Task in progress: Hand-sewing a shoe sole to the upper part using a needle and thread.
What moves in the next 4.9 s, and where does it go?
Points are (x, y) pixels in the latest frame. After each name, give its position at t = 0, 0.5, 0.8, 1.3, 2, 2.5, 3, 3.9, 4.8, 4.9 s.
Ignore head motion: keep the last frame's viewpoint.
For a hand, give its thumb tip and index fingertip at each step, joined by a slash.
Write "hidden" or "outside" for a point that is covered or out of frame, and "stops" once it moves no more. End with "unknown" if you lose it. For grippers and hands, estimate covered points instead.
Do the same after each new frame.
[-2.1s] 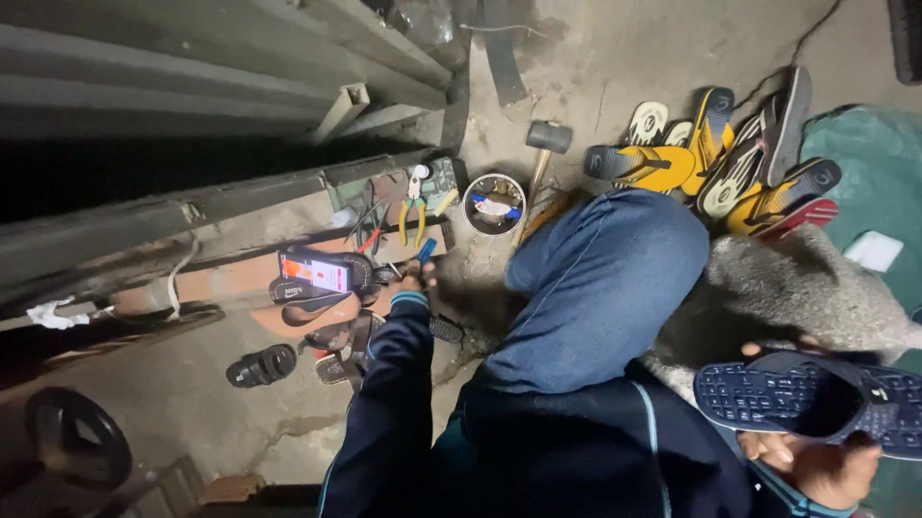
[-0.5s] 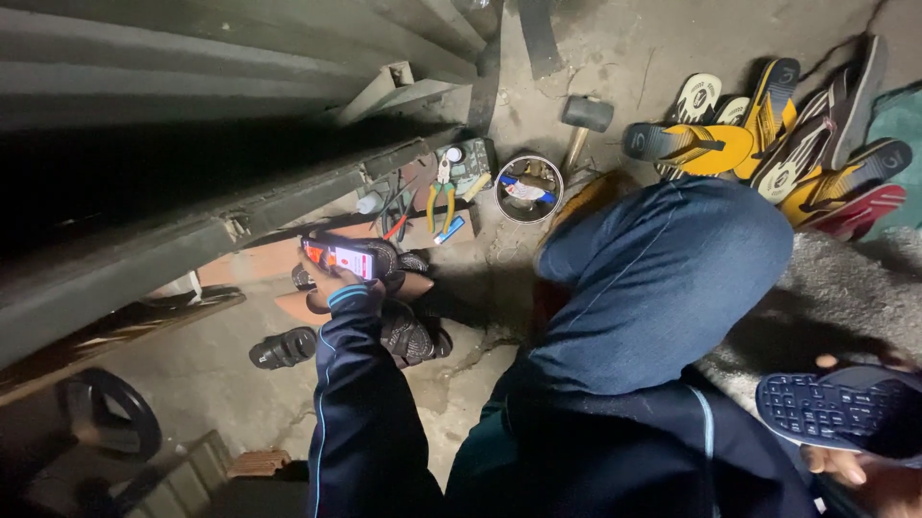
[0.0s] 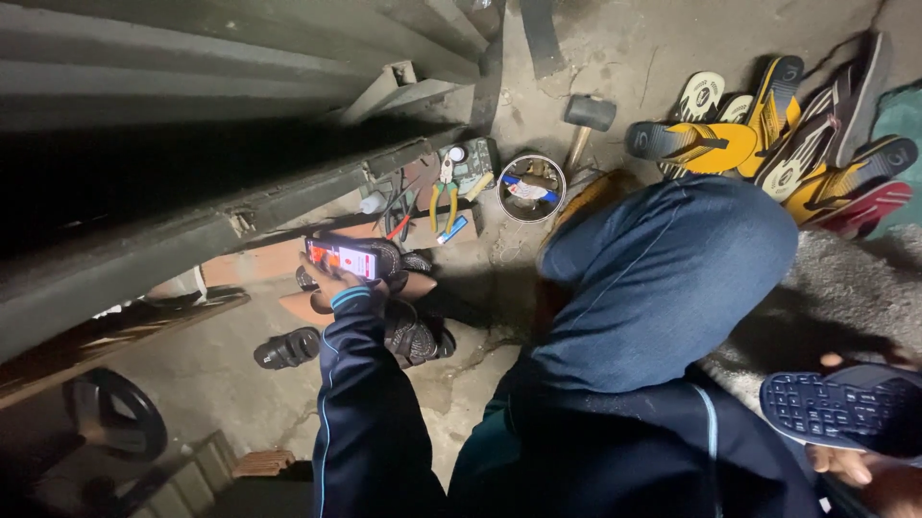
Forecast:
navy blue flip-flop: hidden (864, 410) (869, 403) outside outside outside outside (865, 483) (807, 444) (810, 444)
left hand: (348, 266)/(308, 247) (345, 271)/(309, 251) (373, 270)/(374, 266) (593, 238)/(604, 222) (862, 460)/(904, 424) outside (919, 495)/outside (745, 383)/(773, 364) (756, 367)/(794, 355) (762, 368)/(809, 358)

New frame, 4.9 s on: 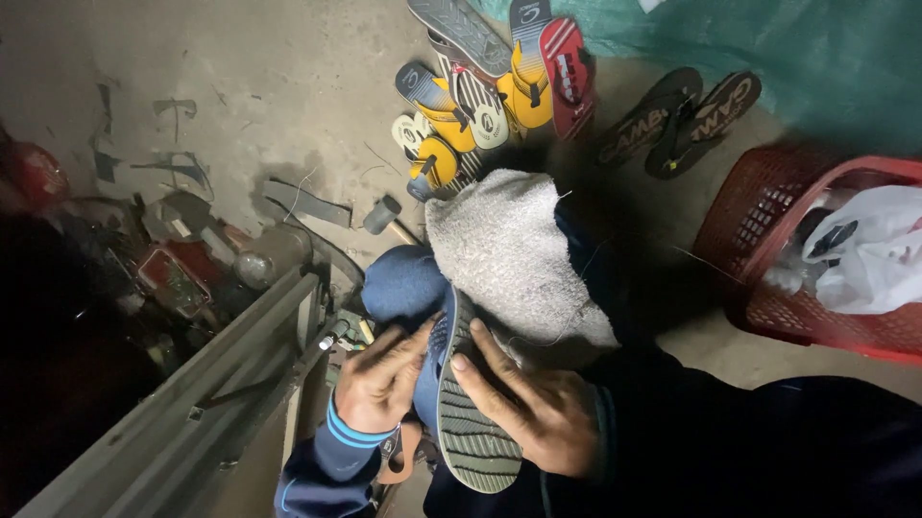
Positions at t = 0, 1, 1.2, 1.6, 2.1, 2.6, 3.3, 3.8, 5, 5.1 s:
navy blue flip-flop: (465, 388) (463, 397) (459, 375) (438, 391) stops
wooden-handled sewing awl: hidden (401, 346) (383, 349) (369, 367) (369, 367) (369, 367) (369, 367) hidden (401, 329) (409, 326)
white sewing thread: hidden hidden hidden hidden hidden (668, 109) (387, 324) (559, 238) (448, 300) (446, 298)
left hand: (422, 357)/(435, 323) (419, 351)/(409, 320) (411, 336)/(400, 321) (371, 350)/(360, 322) (280, 411)/(267, 383) (435, 395)/(462, 382) (319, 366)/(328, 334) (393, 347)/(400, 346) (399, 336)/(398, 324) (416, 333)/(411, 321)
right hand: (479, 390)/(465, 359) (493, 391)/(464, 355) (507, 383)/(474, 330) (529, 391)/(504, 331) (422, 364)/(337, 379) unknown

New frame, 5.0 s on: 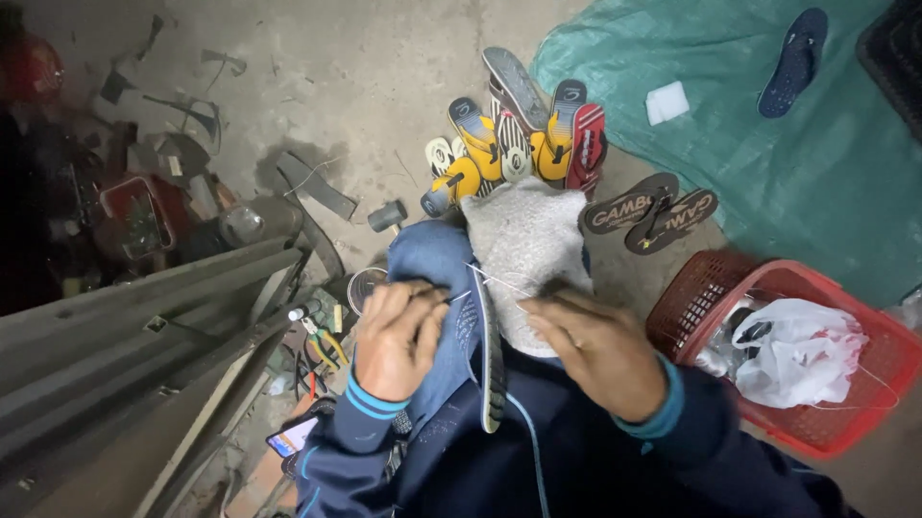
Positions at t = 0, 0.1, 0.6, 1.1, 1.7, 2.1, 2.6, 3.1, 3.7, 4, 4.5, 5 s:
navy blue flip-flop: (483, 345) (483, 345) (483, 345) (483, 345) (496, 350) stops
wooden-handled sewing awl: (439, 304) (445, 305) hidden hidden hidden (456, 315) (446, 324) (425, 335) (465, 315) (471, 312) (467, 317) (379, 352)
white sewing thread: (500, 282) (500, 280) (499, 275) (500, 280) (482, 297) (473, 305) (474, 307) (463, 309) (480, 303) (482, 303) (479, 305) (451, 315)
left hand: (445, 304)/(446, 294) (457, 308)/(456, 296) (470, 285)/(474, 284) (465, 281)/(473, 281) (484, 306)/(472, 308) (488, 306)/(452, 327) (460, 320)/(443, 325) (438, 334)/(425, 334) (474, 314)/(477, 301) (488, 311)/(479, 310) (490, 314)/(457, 330) (419, 344)/(379, 365)
right hand: (540, 320)/(521, 298) (546, 299)/(528, 278) (512, 280)/(509, 276) (509, 297)/(499, 269) (535, 305)/(485, 279) (527, 310)/(483, 287) (525, 324)/(474, 280) stops

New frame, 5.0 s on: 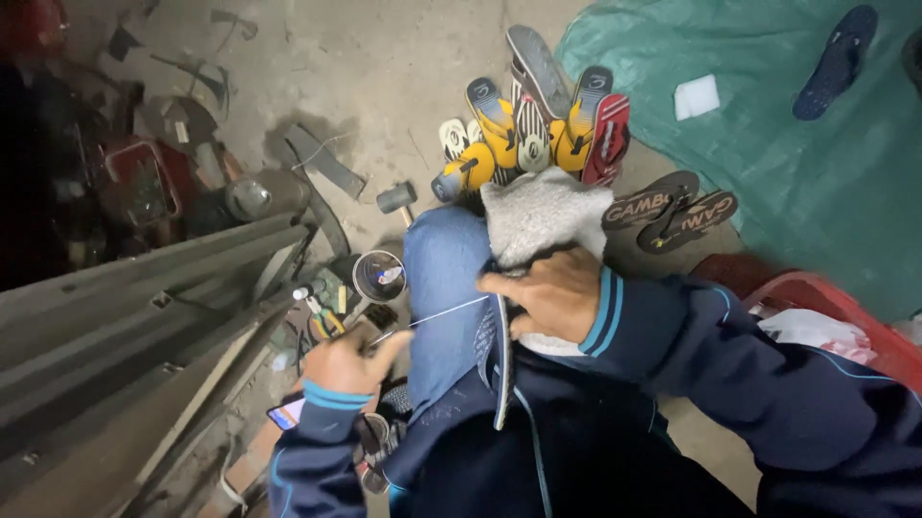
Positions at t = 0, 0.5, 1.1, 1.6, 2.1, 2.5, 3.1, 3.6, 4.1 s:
navy blue flip-flop: (497, 350) (504, 344) (504, 344) (515, 322) (518, 334) (529, 322) (488, 317) stops
wooden-handled sewing awl: (370, 344) (399, 328) (385, 337) (398, 319) (382, 359) (431, 372) (431, 347) (430, 326) (424, 339)
white sewing thread: (447, 311) (469, 305) (448, 310) (472, 294) (450, 312) (483, 310) (497, 286) (511, 263) hidden
left hand: (413, 339)/(370, 357) (426, 338)/(418, 317) (384, 317)/(398, 304) (400, 312)/(410, 296) (388, 340)/(402, 323) (456, 374)/(465, 369) (451, 334)/(462, 329) (449, 309)/(448, 305) (440, 326)/(449, 330)
right hand: (518, 330)/(477, 277) (562, 316)/(568, 312) (676, 400)/(657, 373) (540, 350)/(540, 310) (521, 348)/(543, 286) (542, 371)/(555, 332) (708, 296)/(693, 281) (758, 274)/(783, 257) (507, 268)/(512, 260)

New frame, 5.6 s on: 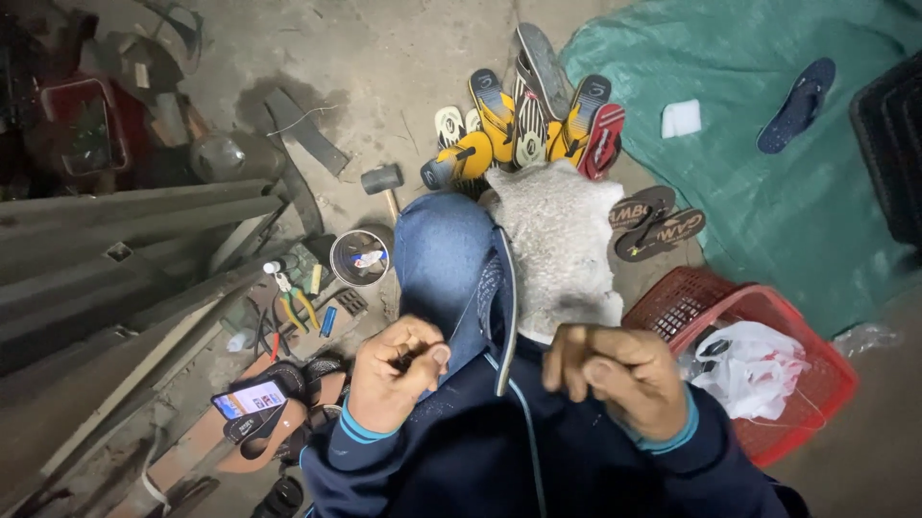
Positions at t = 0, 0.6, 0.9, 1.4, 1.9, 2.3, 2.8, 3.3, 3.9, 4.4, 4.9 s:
navy blue flip-flop: (498, 309) (496, 317) (575, 315) (602, 313) (619, 326) (611, 326) (601, 344) (542, 385) (545, 393) (495, 394) (514, 359)
wooden-handled sewing awl: (413, 354) (411, 342) (398, 333) (500, 339) (534, 331) (535, 321) (526, 323) hidden hidden hidden hidden
white sewing thread: (468, 309) (530, 286) (464, 272) (485, 282) (536, 302) (531, 300) (547, 322) (565, 348) (567, 343) (552, 317) (531, 322)
left hand: (439, 355)/(441, 353) (433, 334)/(439, 341) (419, 338)/(402, 306) (505, 367)/(503, 327) (531, 354)/(546, 320) (530, 341)/(548, 309) (513, 342)/(542, 314) (459, 358)/(482, 335) (470, 349)/(487, 329) (472, 360)/(485, 327) (488, 318)/(502, 310)
right hand: (591, 369)/(567, 332) (490, 387)/(500, 308) (568, 342)/(614, 272) (631, 345)/(632, 338) (651, 362)/(652, 321) (644, 363)/(650, 318) (610, 392)/(630, 333) (514, 420)/(532, 375) (523, 422)/(541, 378) (647, 340)/(660, 335) (560, 366)/(547, 363)

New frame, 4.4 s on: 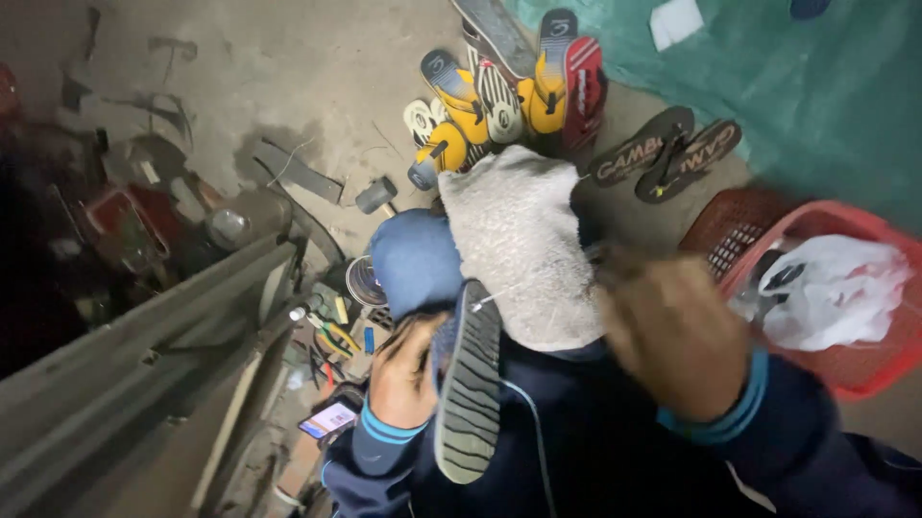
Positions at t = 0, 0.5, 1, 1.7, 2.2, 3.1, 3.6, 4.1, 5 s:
navy blue flip-flop: (468, 381) (467, 346) (467, 346) (471, 344) (478, 344) (481, 335) (474, 329) (474, 329) (509, 293)
wooden-handled sewing awl: hidden hidden hidden hidden hidden (406, 352) (420, 333) (443, 330) (458, 292)
white sewing thread: (501, 292) (476, 305) (481, 289) (480, 288) (469, 299) (451, 317) (520, 304) (465, 282) (485, 261)
left hand: (446, 352)/(449, 318) (433, 313)/(452, 299) (437, 305)/(452, 297) (453, 320)/(456, 302) (454, 311)/(458, 302) (425, 344)/(400, 368) (440, 329)/(435, 334) (471, 328)/(464, 306) (477, 290)/(481, 278)
right hand: (610, 288)/(617, 280) (512, 342)/(502, 342) (489, 293)/(476, 265) (526, 265)/(448, 249) (513, 283)/(450, 264) (509, 290)/(473, 271) (598, 347)/(574, 319) (507, 452)/(506, 306) (549, 315)/(538, 261)

